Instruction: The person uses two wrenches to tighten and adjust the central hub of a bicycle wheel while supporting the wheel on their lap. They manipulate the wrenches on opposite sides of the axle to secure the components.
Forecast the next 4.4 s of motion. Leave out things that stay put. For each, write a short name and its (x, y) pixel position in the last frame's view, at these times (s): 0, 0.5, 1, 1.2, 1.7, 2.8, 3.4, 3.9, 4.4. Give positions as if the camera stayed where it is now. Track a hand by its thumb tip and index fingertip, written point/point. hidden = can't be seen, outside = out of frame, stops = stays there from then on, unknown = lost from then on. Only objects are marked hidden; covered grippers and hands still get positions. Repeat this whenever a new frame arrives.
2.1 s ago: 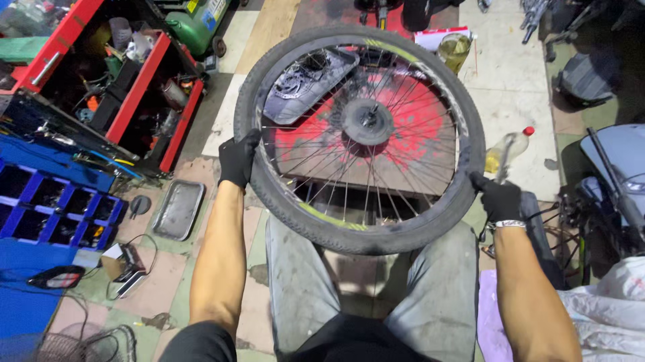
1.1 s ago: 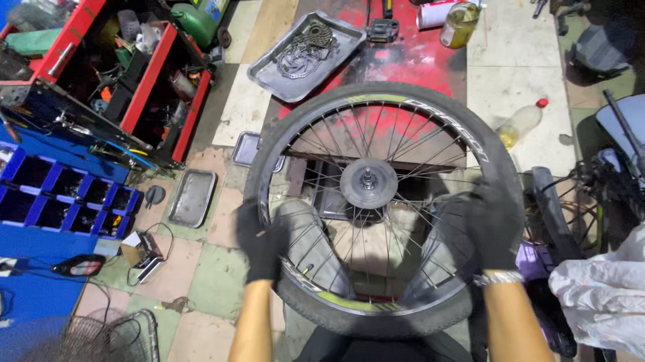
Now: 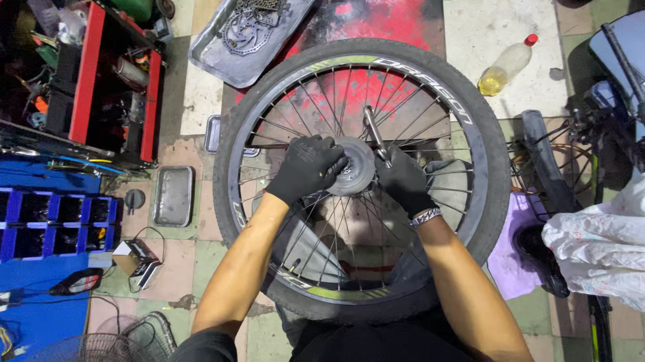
larger silver combination wrench: (378, 141) (377, 141) (376, 141) (377, 141) (377, 140) (334, 144) (387, 132) (370, 193) (368, 201)
smaller silver combination wrench: (376, 144) (375, 144) (374, 144) (375, 144) (375, 143) (339, 148) (393, 140) (357, 140) (349, 147)
left hand: (344, 165)/(335, 161) (345, 165)/(338, 159) (345, 165)/(334, 161) (343, 169)/(340, 160) (343, 165)/(344, 158) (341, 168)/(340, 158) (343, 168)/(337, 150) (342, 162)/(344, 150) (346, 167)/(343, 151)
right hand: (372, 159)/(381, 156) (374, 159)/(383, 158) (374, 161)/(383, 160) (374, 161)/(383, 159) (373, 159)/(383, 159) (341, 165)/(339, 157) (391, 139)/(400, 151) (352, 157)/(350, 157) (348, 162)/(349, 169)

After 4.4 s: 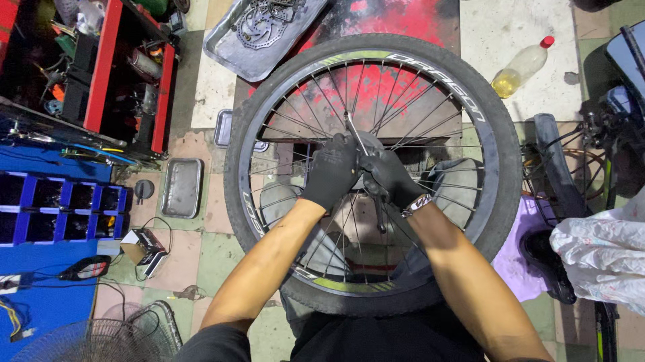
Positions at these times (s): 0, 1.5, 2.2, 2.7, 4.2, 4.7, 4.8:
larger silver combination wrench: (377, 196) (387, 285) (392, 202) (391, 193) (382, 218) (378, 206) (376, 208)
smaller silver combination wrench: (360, 142) (313, 173) (305, 148) (307, 148) (375, 206) (401, 201) (399, 203)
left hand: (356, 161)/(354, 146) (341, 161)/(340, 162) (339, 152)/(337, 151) (340, 152)/(337, 147) (370, 204)/(376, 197) (353, 157)/(357, 150) (357, 157)/(349, 153)
right hand: (359, 157)/(359, 164) (367, 239)/(355, 239) (366, 172)/(364, 186) (360, 162)/(362, 176) (372, 184)/(362, 197) (386, 167)/(379, 176) (383, 164)/(387, 188)

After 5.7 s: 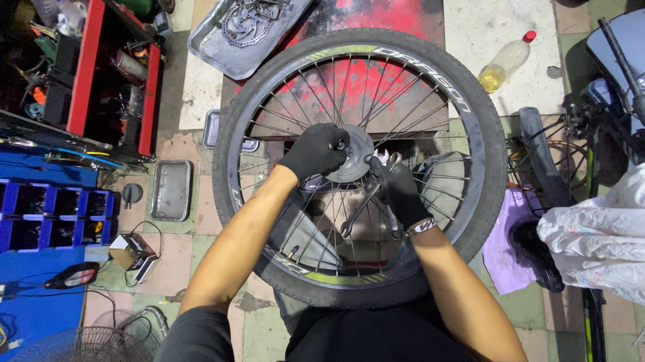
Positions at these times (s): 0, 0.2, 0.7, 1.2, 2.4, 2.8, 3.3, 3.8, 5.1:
larger silver combination wrench: (363, 202) (363, 202) (363, 203) (363, 203) hidden hidden (372, 194) (304, 187) (298, 197)
smaller silver combination wrench: (388, 196) (388, 197) (388, 198) (388, 197) (370, 152) (374, 156) (394, 163) (386, 209) (390, 170)
left hand: (345, 154)/(343, 142) (341, 155)/(345, 146) (343, 152)/(346, 144) (342, 156)/(346, 142) (343, 157)/(339, 145) (342, 164)/(349, 145) (371, 200)/(375, 197) (317, 203)/(314, 210) (348, 147)/(337, 144)
right hand: (372, 159)/(384, 183) (372, 159)/(383, 185) (373, 160)/(367, 174) (374, 159)/(373, 178) (339, 148)/(350, 143) (341, 149)/(351, 141) (363, 142)/(369, 156) (383, 181)/(369, 178) (362, 158)/(371, 168)

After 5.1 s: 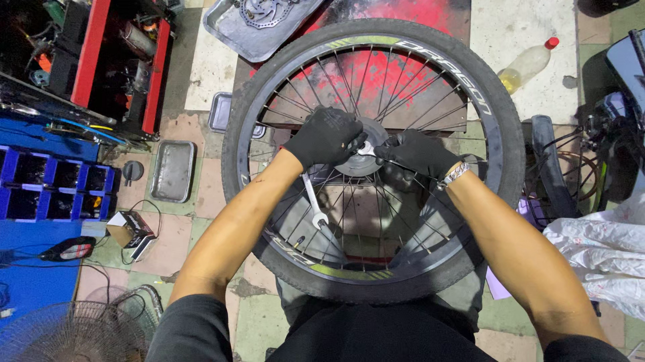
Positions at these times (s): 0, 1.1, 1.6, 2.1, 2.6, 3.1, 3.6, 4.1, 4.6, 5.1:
smaller silver combination wrench: (403, 166) (382, 183) (402, 183) (396, 184) (397, 186) (394, 181) (390, 188) stops
left hand: (362, 139)/(351, 135) (362, 134)/(349, 135) (366, 131)/(350, 134) (367, 130)/(353, 132) (367, 134)/(354, 134) (312, 183)/(297, 182) (369, 144)/(351, 136) (364, 140)/(356, 133) (362, 136)/(366, 131) (362, 145)/(359, 138)
right hand: (376, 152)/(383, 162) (361, 150)/(360, 171) (390, 158)/(386, 172) (374, 173)/(384, 174) (376, 174)/(380, 170) (386, 171)/(388, 164) (378, 164)/(374, 168) (383, 167)/(375, 171) stops

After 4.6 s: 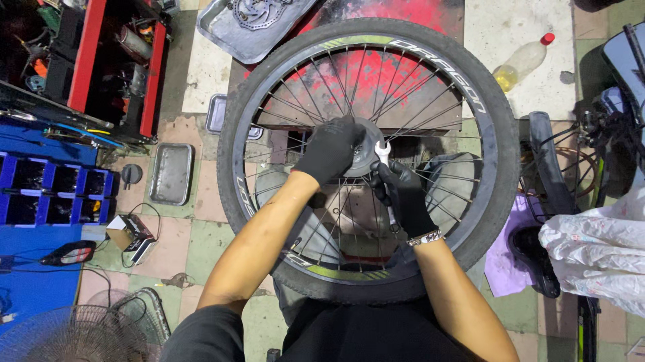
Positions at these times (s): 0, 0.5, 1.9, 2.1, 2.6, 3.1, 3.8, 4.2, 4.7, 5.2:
bicycle wheel with black tire: (365, 159) (367, 161) (380, 154) (418, 167) (466, 174) (408, 169) (374, 175) stops
larger silver combination wrench: hidden hidden (291, 206) (291, 206) (256, 205) (220, 205) (304, 236) (307, 226) (312, 219) (314, 216)
smaller silver combination wrench: (388, 188) (390, 191) (401, 278) (448, 312) (431, 289) (414, 268) (404, 234) (394, 196) (405, 184) (406, 198)
left hand: (358, 137)/(363, 132) (359, 147)/(355, 139) (284, 276)/(283, 277) (274, 243)/(272, 244) (283, 226)/(282, 226) (237, 223)/(239, 221) (297, 238)/(310, 243) (304, 241)/(315, 244) (306, 235)/(314, 237) (308, 235)/(313, 231)
right hand: (382, 167)/(374, 171) (383, 168)/(374, 173) (382, 283)/(398, 292) (424, 314)/(430, 318) (457, 345)/(471, 353) (400, 263)/(414, 273) (382, 236)/(379, 241) (380, 177)/(376, 194) (384, 169)/(382, 184) (381, 182)/(384, 195)

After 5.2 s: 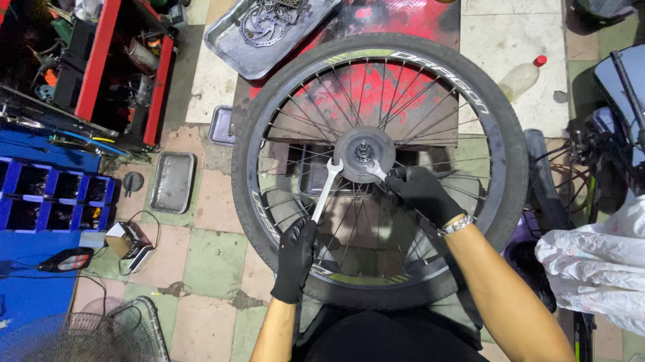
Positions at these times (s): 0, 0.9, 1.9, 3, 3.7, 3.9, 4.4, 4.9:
larger silver combination wrench: (321, 201) (328, 199) (334, 176) (338, 178) (337, 243) (354, 251) (353, 222) (391, 204)
smaller silver combination wrench: (405, 191) (401, 177) (397, 178) (399, 179) (396, 177) (395, 176) (417, 205) (397, 202)
left hand: (313, 224)/(318, 221) (319, 218)/(328, 222) (319, 194)/(324, 200) (335, 193)/(334, 198) (338, 251)/(336, 242) (340, 261)/(338, 237) (351, 245)/(346, 235) (387, 199)/(387, 199)
right hand: (382, 176)/(384, 189) (382, 161)/(382, 171) (374, 164)/(386, 183) (376, 164)/(384, 183) (373, 161)/(382, 182) (373, 161)/(382, 182) (400, 186)/(386, 191) (391, 188)/(384, 204)

